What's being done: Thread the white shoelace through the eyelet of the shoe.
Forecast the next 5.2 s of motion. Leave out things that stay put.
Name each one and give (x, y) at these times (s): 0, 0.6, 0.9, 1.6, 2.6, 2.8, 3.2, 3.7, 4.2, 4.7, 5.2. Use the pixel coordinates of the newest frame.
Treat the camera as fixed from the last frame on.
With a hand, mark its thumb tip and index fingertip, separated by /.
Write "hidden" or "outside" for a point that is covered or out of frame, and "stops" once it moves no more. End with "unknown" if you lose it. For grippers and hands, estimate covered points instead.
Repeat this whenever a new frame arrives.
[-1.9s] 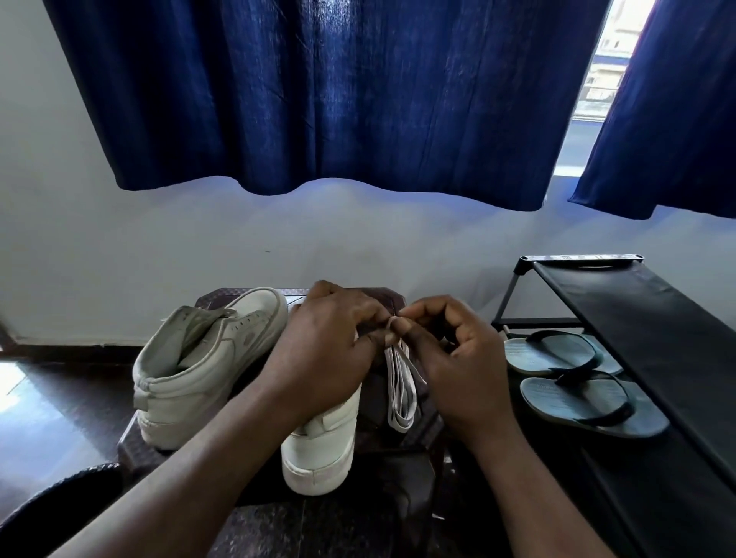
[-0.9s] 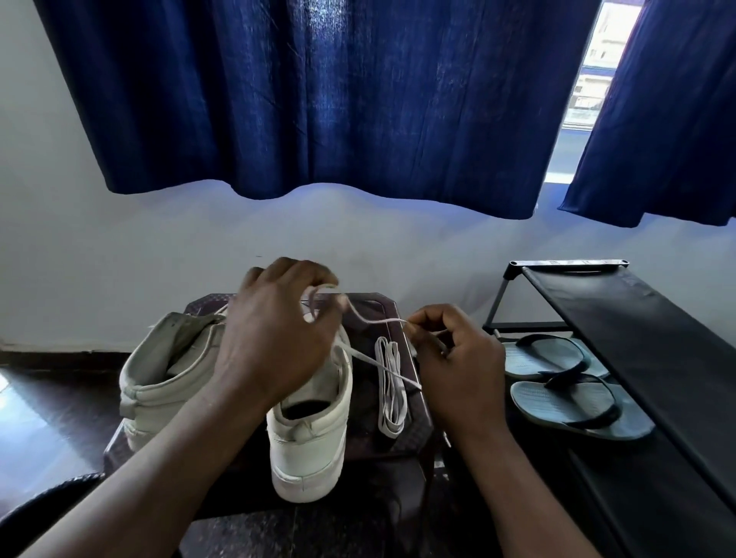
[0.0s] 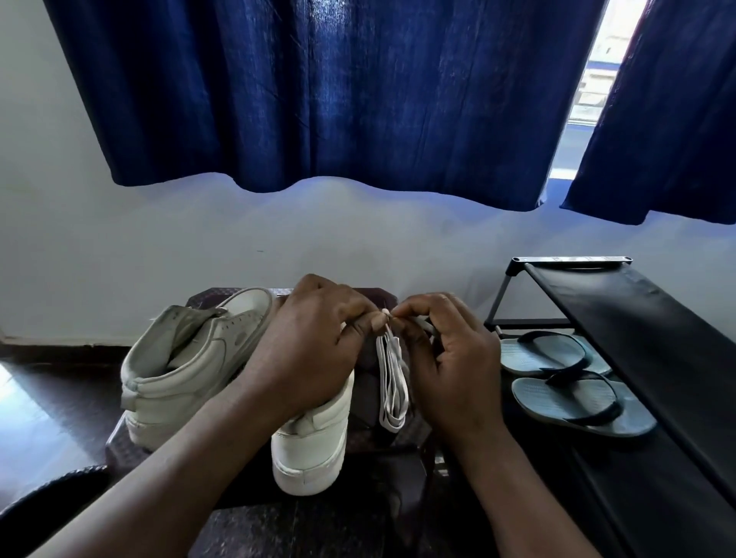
white shoelace: (386, 316) (381, 324) (374, 289) (397, 334) (388, 334) (368, 347) (360, 357) (352, 356) (351, 357) (335, 344) (333, 353)
left hand: (381, 312)/(383, 320) (374, 312)/(367, 320) (319, 267)/(326, 283) (375, 322)/(368, 329) (324, 355)/(347, 347) (343, 356)/(346, 348) (342, 355)/(349, 343) (342, 356)/(343, 355) (340, 357)/(344, 355) (322, 336)/(325, 342) (320, 363)/(322, 353)
right hand: (403, 316)/(403, 316) (404, 315)/(403, 316) (432, 317)/(435, 319) (396, 318)/(409, 309) (390, 338)/(387, 331) (376, 352)/(370, 344) (376, 362)/(363, 359) (369, 360)/(354, 356) (368, 363)/(356, 358) (345, 342)/(343, 342) (346, 341)/(343, 347)

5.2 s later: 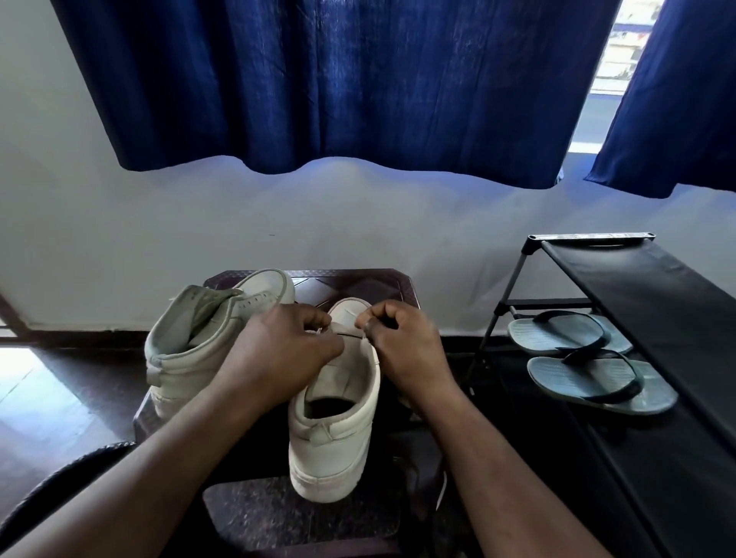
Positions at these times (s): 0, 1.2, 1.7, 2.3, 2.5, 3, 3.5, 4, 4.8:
white sneaker: (335, 400) (326, 401) (321, 393) (321, 391) (322, 392) (323, 392) (321, 394) (323, 393) (328, 390)
white shoelace: (348, 331) (340, 319) (347, 316) (346, 316) (347, 316) (343, 318) (334, 319) (317, 285) (326, 301)
left hand: (337, 340)/(338, 330) (316, 328)/(327, 319) (318, 323)/(334, 315) (313, 318)/(329, 315) (306, 320)/(325, 312) (306, 319)/(325, 311) (333, 305)/(341, 316) (273, 244)/(289, 255) (314, 287)/(319, 292)
right hand: (362, 320)/(359, 325) (341, 336)/(351, 338) (343, 327)/(347, 336) (349, 328)/(352, 336) (349, 327)/(355, 336) (346, 327)/(352, 335) (346, 320)/(346, 325) (357, 307)/(349, 317) (374, 314)/(358, 315)

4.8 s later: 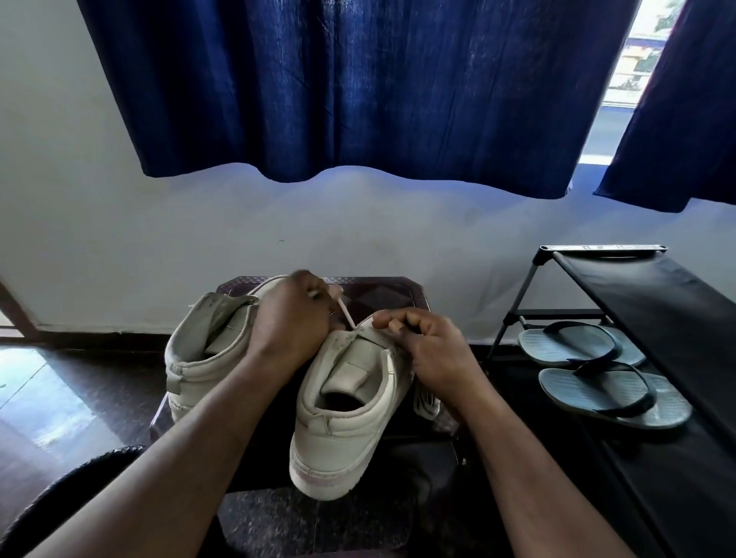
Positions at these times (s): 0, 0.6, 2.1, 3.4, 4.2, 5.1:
white shoelace: (344, 309) (370, 317) (353, 323) (372, 337) (353, 320) (347, 332)
left hand: (332, 296)/(337, 301) (379, 301)/(358, 329) (360, 324)/(351, 331) (354, 324)/(336, 336) (351, 322)/(341, 331) (327, 327)/(330, 334)
right hand: (390, 323)/(375, 324) (390, 322)/(374, 319) (388, 325)/(373, 325) (436, 316)/(436, 306) (361, 349)/(372, 344) (365, 348)/(370, 360)

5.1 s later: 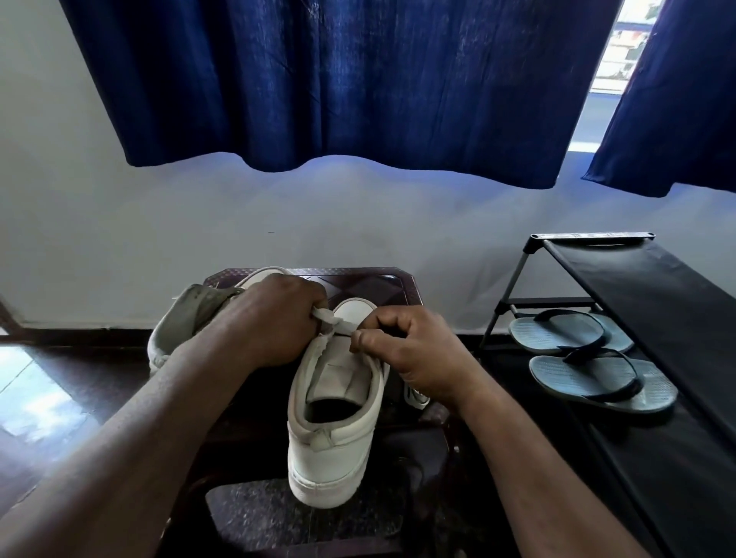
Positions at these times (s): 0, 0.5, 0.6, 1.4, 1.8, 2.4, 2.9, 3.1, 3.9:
white shoelace: (336, 322) (326, 292) (328, 281) (351, 325) (354, 326) (354, 321) (344, 322) (424, 184) (440, 221)
left hand: (316, 318)/(319, 324) (310, 286)/(316, 289) (305, 269)/(321, 272) (329, 315)/(311, 326) (331, 313)/(313, 327) (324, 294)/(318, 303) (259, 160)/(262, 181) (243, 6)/(237, 24) outside
right hand: (354, 338)/(359, 350) (352, 341)/(360, 356) (353, 340)/(361, 353) (381, 329)/(394, 359) (408, 297)/(401, 312) (421, 290)/(413, 297) (451, 179)/(426, 180) (482, 8)/(439, 3) outside

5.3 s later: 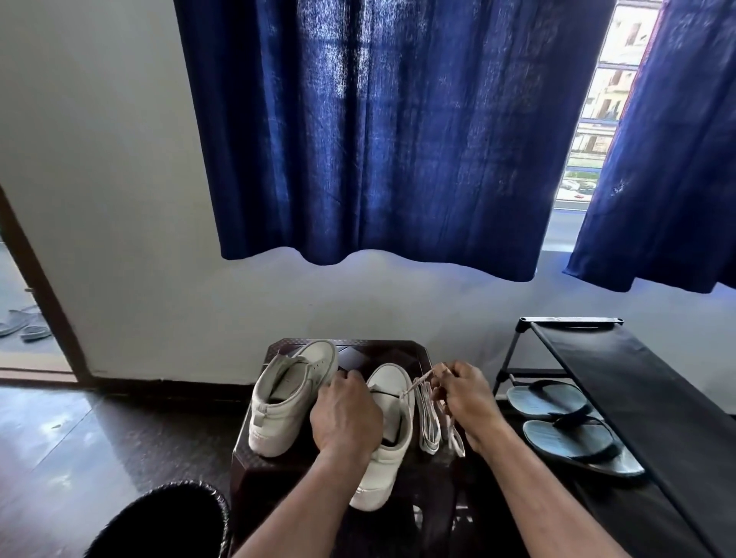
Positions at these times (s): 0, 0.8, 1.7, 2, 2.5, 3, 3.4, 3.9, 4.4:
white sneaker: (389, 437) (387, 438) (387, 436) (388, 438) (385, 409) hidden hidden hidden hidden
white shoelace: (414, 385) (419, 388) (409, 392) (414, 390) (481, 333) (450, 155) (461, 104) (461, 100) (448, 106)
left hand: (355, 394)/(358, 383) (358, 397)/(372, 374) (358, 397)/(363, 392) (358, 399)/(369, 393) (378, 224)/(394, 226) outside outside outside outside
right hand: (439, 372)/(434, 386) (450, 388)/(435, 382) (414, 391)/(424, 411) (428, 394)/(419, 401) (484, 174)/(465, 187) outside outside outside outside

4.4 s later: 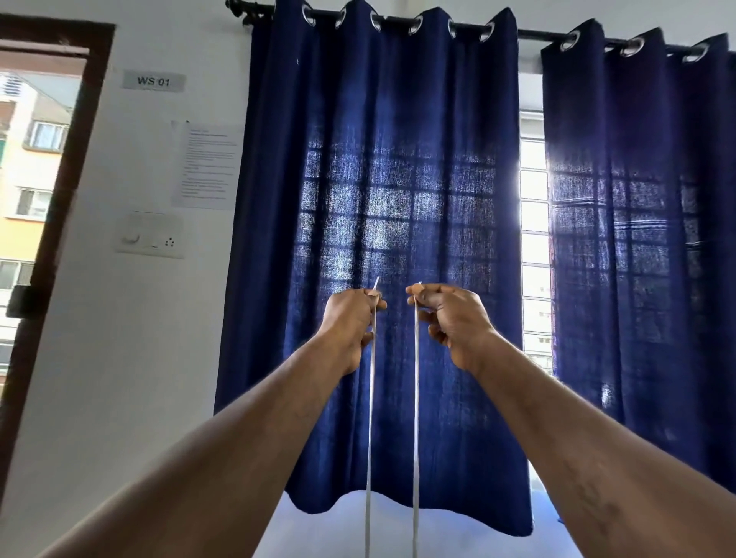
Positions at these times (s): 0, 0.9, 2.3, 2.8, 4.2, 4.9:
white shoelace: (416, 414) (399, 408) (398, 400) (406, 401) (422, 512) outside
left hand: (373, 295)/(384, 298) (373, 297)/(385, 292) (374, 292)/(390, 291) (392, 297)/(403, 291) (381, 465)/(392, 456) outside
right hand: (415, 293)/(409, 291) (397, 281)/(395, 281) (395, 285)/(392, 284) (408, 286)/(403, 284) (417, 460)/(412, 465) outside

